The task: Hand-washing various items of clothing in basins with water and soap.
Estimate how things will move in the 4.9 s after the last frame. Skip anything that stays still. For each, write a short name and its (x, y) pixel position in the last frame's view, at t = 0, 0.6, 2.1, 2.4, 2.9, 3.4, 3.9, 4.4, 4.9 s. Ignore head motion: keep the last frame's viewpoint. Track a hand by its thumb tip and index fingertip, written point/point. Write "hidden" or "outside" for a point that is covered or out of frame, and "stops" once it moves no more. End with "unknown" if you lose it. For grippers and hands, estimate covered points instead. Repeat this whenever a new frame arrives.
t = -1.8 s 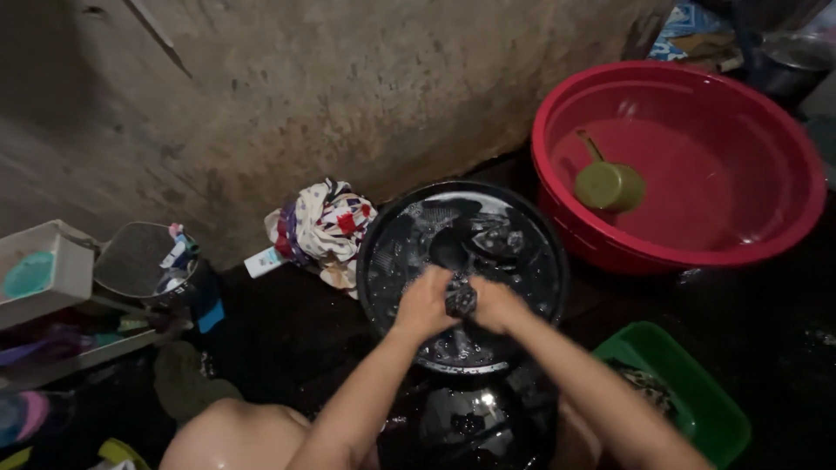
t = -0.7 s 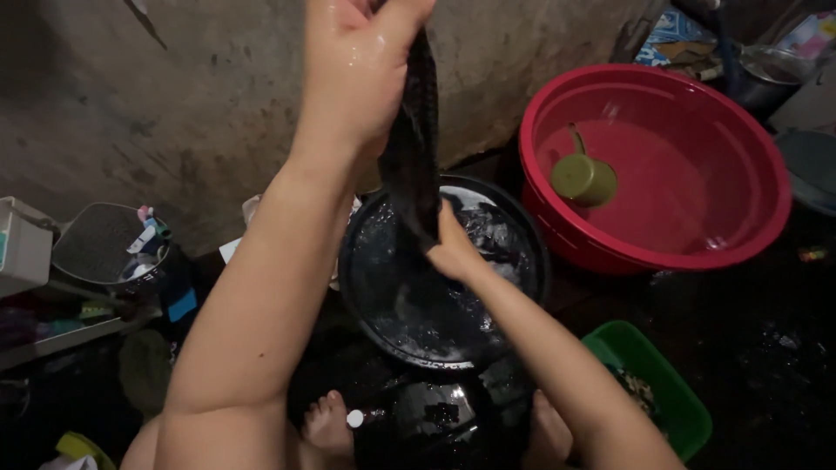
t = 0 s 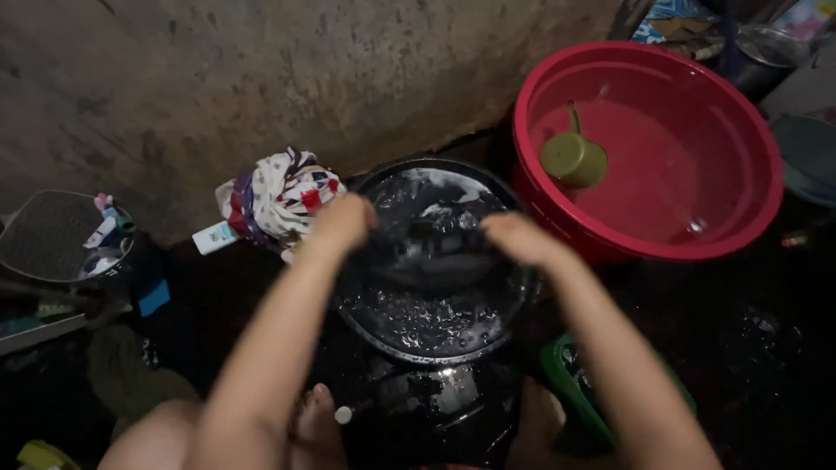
dark grey ribbed garment: (428, 251) (433, 282) (457, 227) (441, 227) (425, 256) (437, 270) (447, 300) (462, 283) (618, 382)
left hand: (363, 226)/(372, 224) (411, 297)/(407, 282) (459, 241)/(455, 204) (376, 198)/(401, 199) (439, 291)/(439, 280) (435, 289)/(434, 271) (456, 330)/(452, 322) (476, 308)/(462, 273) (422, 272)/(397, 233)
right hand: (488, 235)/(478, 236) (455, 303)/(449, 296) (483, 214)/(429, 215) (432, 245)/(424, 230) (439, 255)/(412, 235) (445, 274)/(434, 254) (454, 290)/(425, 285) (471, 278)/(463, 266) (637, 386)/(625, 336)

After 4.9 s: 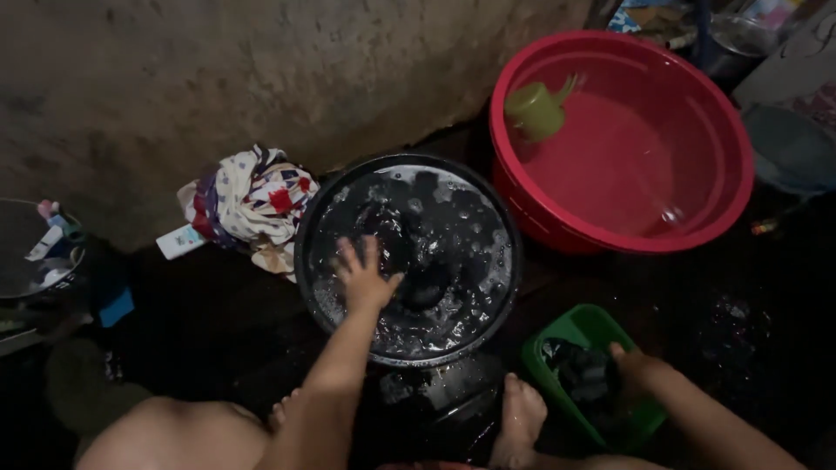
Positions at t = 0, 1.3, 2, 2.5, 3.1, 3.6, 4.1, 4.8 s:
black wet garment: (398, 255) (394, 267) (406, 269) (411, 269) (400, 284) (379, 224) (399, 258) (405, 231)
left hand: (401, 276)/(375, 236) (385, 198)/(361, 205) (398, 272)/(393, 264) (425, 295)/(413, 280) (378, 287)/(371, 284) (396, 220)/(391, 196) (399, 276)/(377, 239) (412, 244)/(398, 229)
right hand: (616, 385)/(604, 335) (440, 233)/(429, 222) (411, 315)/(426, 291) (423, 282)/(433, 282) (429, 288)/(428, 279) (388, 245)/(401, 206) (426, 257)/(417, 231) (413, 238)/(418, 223)

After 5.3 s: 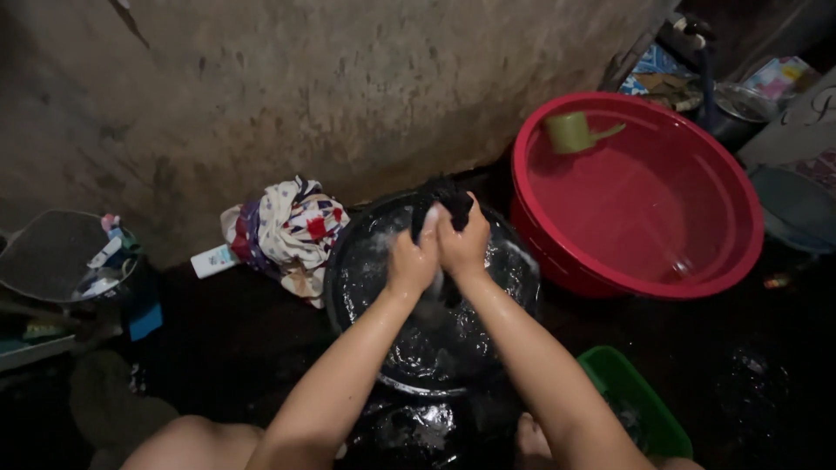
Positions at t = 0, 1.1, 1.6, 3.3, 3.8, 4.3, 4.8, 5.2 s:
black wet garment: (444, 209) (411, 236) (448, 174) (594, 419) hidden hidden hidden hidden
bundle of red, white and navy patterned clothes: (287, 234) (287, 234) (287, 234) (287, 234) (273, 229) (290, 230) (332, 238) (419, 263)
left hand: (433, 218)/(428, 224) (411, 248)/(394, 232) (434, 182)/(434, 189) (302, 284)/(293, 289) (302, 242)/(245, 239) (307, 235)/(288, 230) (436, 303)/(440, 291) (456, 300)/(454, 282)
right hand: (440, 208)/(448, 196) (419, 252)/(427, 235) (440, 176)/(455, 166) (682, 376)/(624, 367) unknown

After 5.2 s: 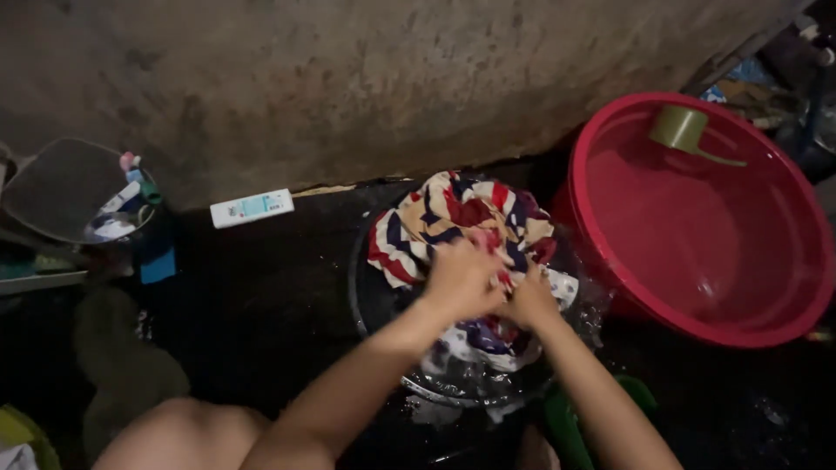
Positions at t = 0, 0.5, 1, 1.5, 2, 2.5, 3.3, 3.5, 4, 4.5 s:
bundle of red, white and navy patterned clothes: (464, 255) (452, 243) (445, 242) (484, 272) (465, 292) (458, 281) (468, 277) (468, 274) (454, 276) (526, 271)
left hand: (498, 304)/(498, 283) (463, 310)/(471, 276) (447, 276)/(434, 265) (422, 272)/(414, 239) (433, 293)/(433, 263) (424, 305)/(405, 278) (431, 276)/(429, 232) (451, 280)/(426, 231) (435, 284)/(418, 239) (491, 283)/(484, 237)
right hand: (493, 309)/(503, 270) (465, 311)/(481, 286) (476, 302)/(486, 285) (581, 275)/(599, 264) (469, 342)/(481, 290) (457, 318)/(451, 304) (488, 294)/(493, 279) (485, 309)/(505, 261) (500, 278)/(506, 268) (585, 253)/(577, 256)

